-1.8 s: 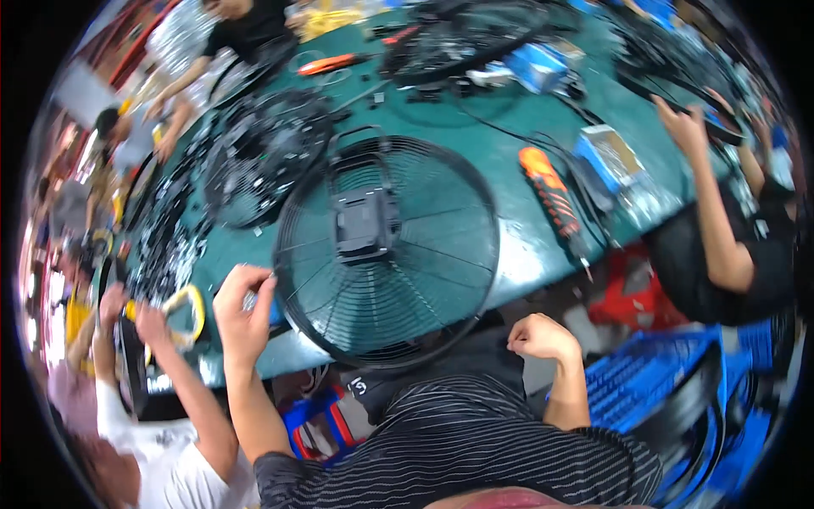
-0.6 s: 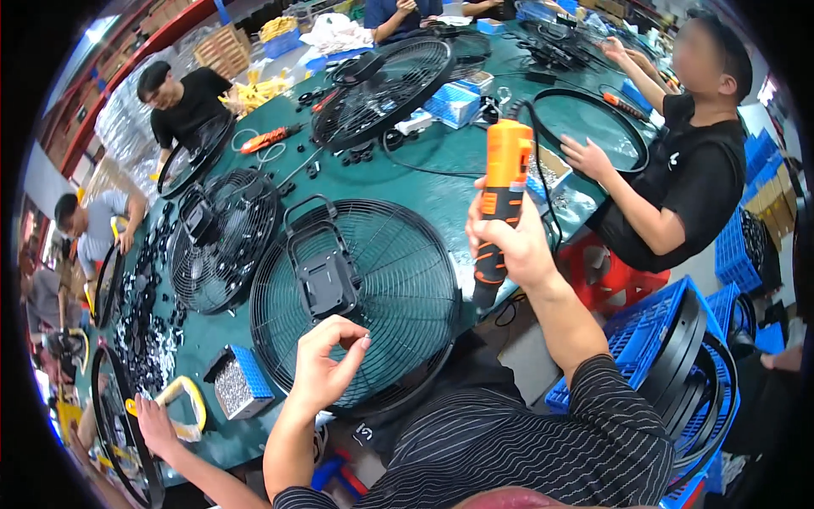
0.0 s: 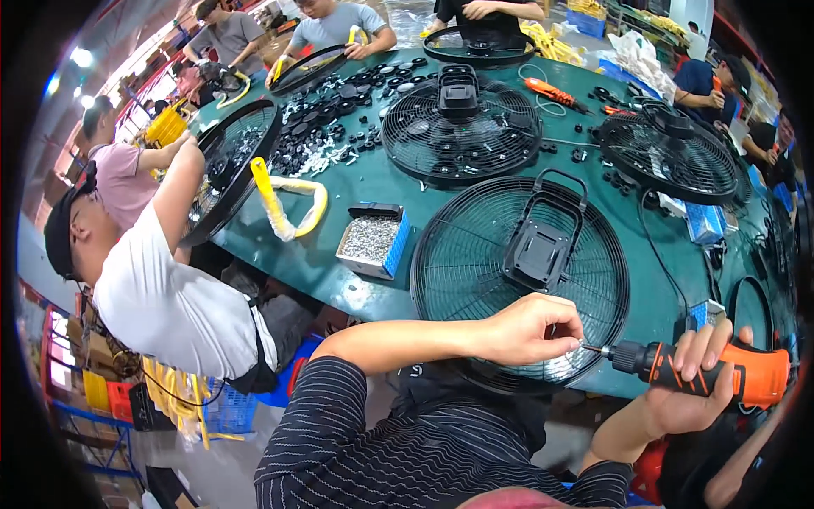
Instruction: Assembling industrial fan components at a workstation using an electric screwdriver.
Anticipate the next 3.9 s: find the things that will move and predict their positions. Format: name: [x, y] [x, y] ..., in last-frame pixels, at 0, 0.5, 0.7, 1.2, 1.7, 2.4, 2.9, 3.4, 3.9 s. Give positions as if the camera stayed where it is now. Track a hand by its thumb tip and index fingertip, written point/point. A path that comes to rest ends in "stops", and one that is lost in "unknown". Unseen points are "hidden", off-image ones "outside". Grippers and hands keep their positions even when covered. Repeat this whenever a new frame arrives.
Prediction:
black wire fan grille with motor mount: [521, 282] [521, 282] [521, 282] [521, 282] [521, 282] [521, 282] [521, 282] [541, 305] [547, 303]
orange and black electric screwdriver: [706, 370] [701, 367] [699, 367] [699, 374] [699, 383] [695, 389] [711, 326] [690, 313] [684, 300]
small silver screw: [584, 346] [584, 341] [582, 341] [586, 343] [593, 345] [605, 364] [638, 315] [619, 324] [619, 323]
left hand: [571, 346]/[572, 340] [573, 344]/[575, 339] [573, 346]/[573, 341] [576, 345]/[576, 340] [582, 347]/[582, 342] [592, 361]/[593, 357] [621, 300]/[637, 309] [615, 306]/[618, 316] [618, 308]/[617, 311]
right hand: [731, 368]/[742, 322] [723, 365]/[734, 321] [721, 364]/[732, 323] [717, 376]/[731, 334] [719, 381]/[728, 345] [722, 396]/[725, 361] [736, 319]/[743, 274] [699, 298]/[704, 266] [683, 289]/[691, 256]

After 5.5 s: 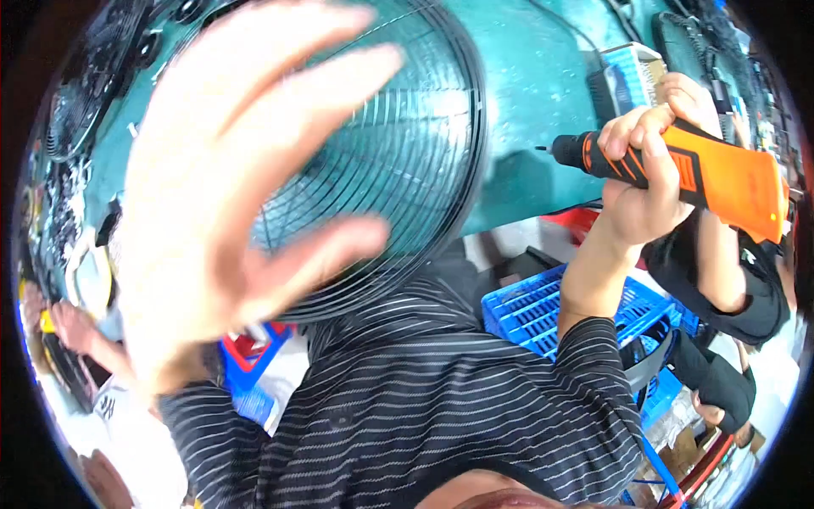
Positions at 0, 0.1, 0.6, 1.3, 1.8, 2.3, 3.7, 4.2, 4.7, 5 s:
black wire fan grille with motor mount: [337, 150] [305, 147] [295, 120] [295, 99] [295, 99] [295, 99] [295, 99] [295, 99] [295, 99] [321, 153]
orange and black electric screwdriver: [674, 168] [656, 154] [656, 154] [649, 177] [674, 175] [597, 379] [533, 298] [502, 299] [451, 282] [418, 293]
small silver screw: hidden hidden hidden hidden hidden [392, 247] [446, 231] [446, 226] [397, 225] [392, 229]
left hand: [379, 197]/[394, 60] [332, 319]/[273, 233] [310, 278]/[251, 221] [138, 237]/[132, 225] [161, 180]/[138, 121] [337, 299]/[337, 291] [432, 217]/[385, 217] [428, 212]/[382, 207] [373, 257]/[305, 188] [349, 268]/[299, 208]
right hand: [654, 137]/[676, 94] [618, 112]/[647, 85] [624, 110]/[633, 100] [594, 138]/[630, 115] [606, 172]/[665, 138] [640, 418]/[697, 310] [545, 388]/[608, 271] [505, 393]/[540, 297] [475, 380]/[453, 215] [456, 355]/[363, 229]

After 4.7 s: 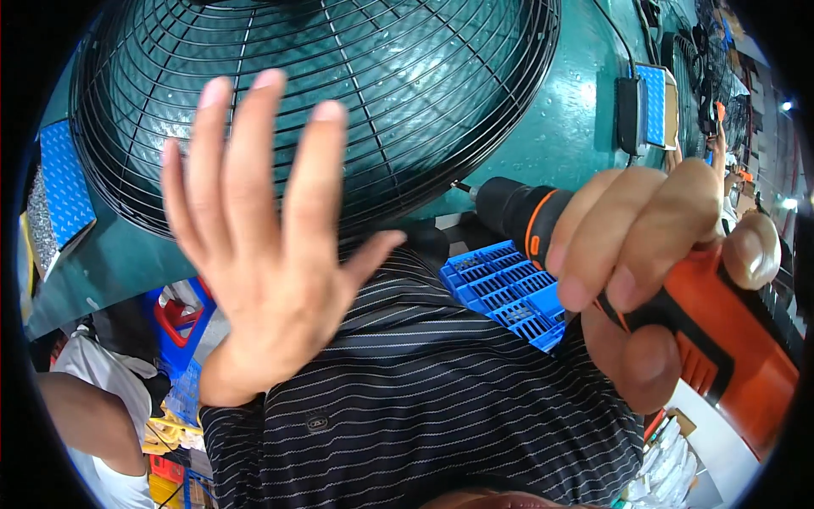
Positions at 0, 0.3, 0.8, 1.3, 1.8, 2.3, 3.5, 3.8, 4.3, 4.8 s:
black wire fan grille with motor mount: [315, 70] [294, 79] [295, 78] [290, 72] [323, 9] stops
orange and black electric screwdriver: [649, 293] [638, 310] [647, 318] [692, 213] [673, 218] [672, 195] [693, 281] [685, 257] [684, 333] [637, 397]
small silver screw: [454, 183] [446, 187] [445, 185] [447, 199] hidden hidden hidden hidden hidden hidden
left hand: [380, 218]/[320, 106] [340, 230]/[296, 138] [340, 228]/[308, 134] [200, 252]/[190, 153] [137, 235]/[73, 174] [55, 228]/[54, 229] [54, 201]/[49, 202] [45, 209]/[39, 200] [155, 267]/[123, 242] [332, 289]/[333, 258]
right hand: [628, 390]/[772, 266] [608, 368]/[773, 274] [613, 362]/[743, 289] [716, 241]/[737, 178] [672, 196]/[702, 154] [634, 158]/[666, 140] [675, 248]/[715, 212] [682, 246]/[718, 194] [717, 380]/[757, 298] [667, 459]/[749, 374]

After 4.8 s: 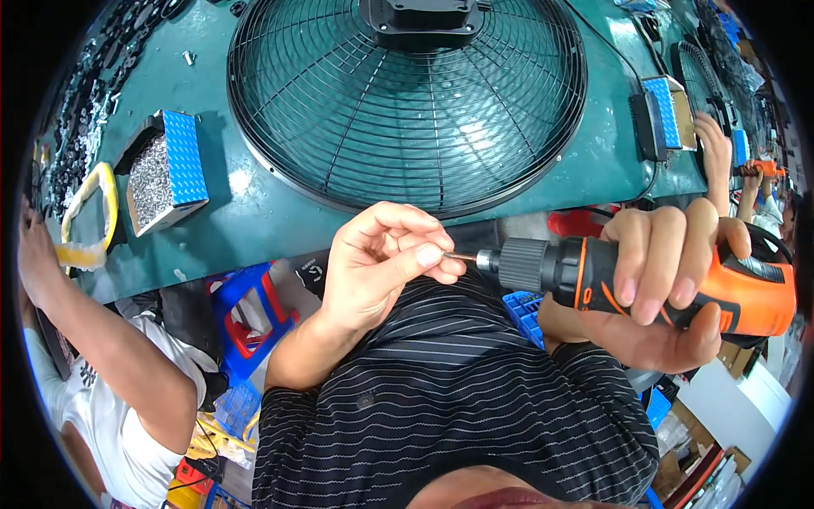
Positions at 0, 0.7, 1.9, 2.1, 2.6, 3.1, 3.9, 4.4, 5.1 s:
black wire fan grille with motor mount: [408, 79] [408, 79] [405, 116] [395, 118] [399, 114] [393, 96] [378, 76] stops
orange and black electric screwdriver: [655, 280] [617, 276] [446, 242] [451, 238] [467, 225] [656, 178] [667, 136] [670, 188] [661, 161]
small silver screw: [445, 255] [455, 250] [449, 223] [446, 224] [454, 225] [441, 218] hidden hidden hidden
left hand: [425, 252]/[429, 224] [439, 250]/[414, 219] [401, 225]/[372, 162] [402, 226]/[373, 167] [404, 231]/[374, 168] [266, 88]/[228, 69] [185, 187]/[151, 164] [182, 178]/[176, 171] [171, 171]/[168, 168]
right hand: [709, 346]/[742, 230] [630, 353]/[691, 246] [448, 351]/[427, 191] [459, 343]/[428, 192] [470, 314]/[432, 203] [658, 165]/[651, 123] [656, 112]/[653, 85] [647, 165]/[662, 139] [636, 141]/[650, 116]

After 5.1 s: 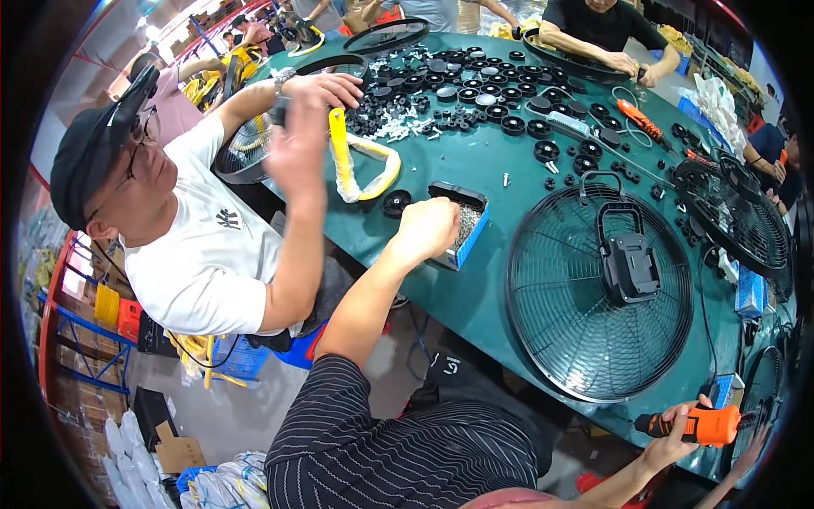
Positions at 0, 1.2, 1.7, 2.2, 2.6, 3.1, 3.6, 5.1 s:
black wire fan grille with motor mount: [598, 291] [598, 291] [598, 291] [598, 291] [598, 291] [567, 313] [586, 303] [588, 316]
orange and black electric screwdriver: [693, 425] [645, 427] [626, 421] [602, 394] [591, 372] [585, 366] [675, 405] [702, 434]
small silver screw: hidden [518, 409] [523, 419] [543, 409] [549, 367] [548, 366] [553, 372] hidden
left hand: [450, 228]/[449, 224] [531, 397]/[535, 391] [529, 402]/[533, 393] [540, 384]/[533, 369] [525, 375]/[549, 322] [527, 378]/[548, 326] [545, 294]/[535, 247] [419, 215]/[423, 208]
right hand: [685, 408]/[702, 395] [677, 447]/[701, 401] [626, 449]/[665, 405] [575, 427]/[622, 381] [561, 406]/[603, 353] [558, 395]/[591, 348] [687, 413]/[707, 374] [693, 417]/[711, 408]

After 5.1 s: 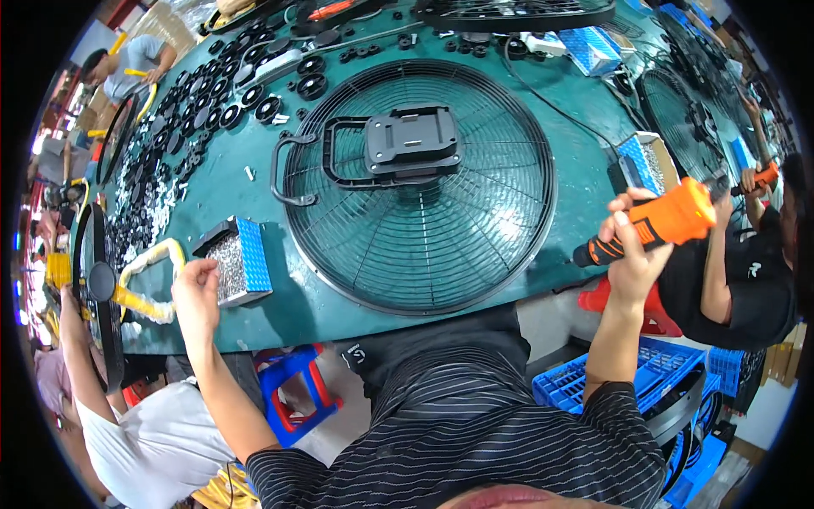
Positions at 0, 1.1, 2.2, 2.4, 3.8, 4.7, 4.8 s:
black wire fan grille with motor mount: [418, 187] [418, 187] [418, 187] [418, 187] [414, 217] [417, 194] [417, 194]
orange and black electric screwdriver: [649, 225] [527, 334] [466, 328] [445, 327] [586, 264] [629, 190] [633, 222]
small silver screw: hidden [425, 339] [430, 310] [431, 309] [429, 309] hidden hidden
left hand: [213, 274]/[211, 266] [418, 335]/[430, 328] [434, 320]/[404, 295] [436, 318]/[406, 294] [337, 236]/[299, 211] [237, 275]/[218, 252] [231, 276]/[219, 262]
right hand: [621, 216]/[636, 191] [564, 371]/[579, 277] [465, 389]/[465, 325] [439, 389]/[424, 331] [626, 260]/[613, 175] [611, 181]/[613, 156] [604, 215]/[613, 190]

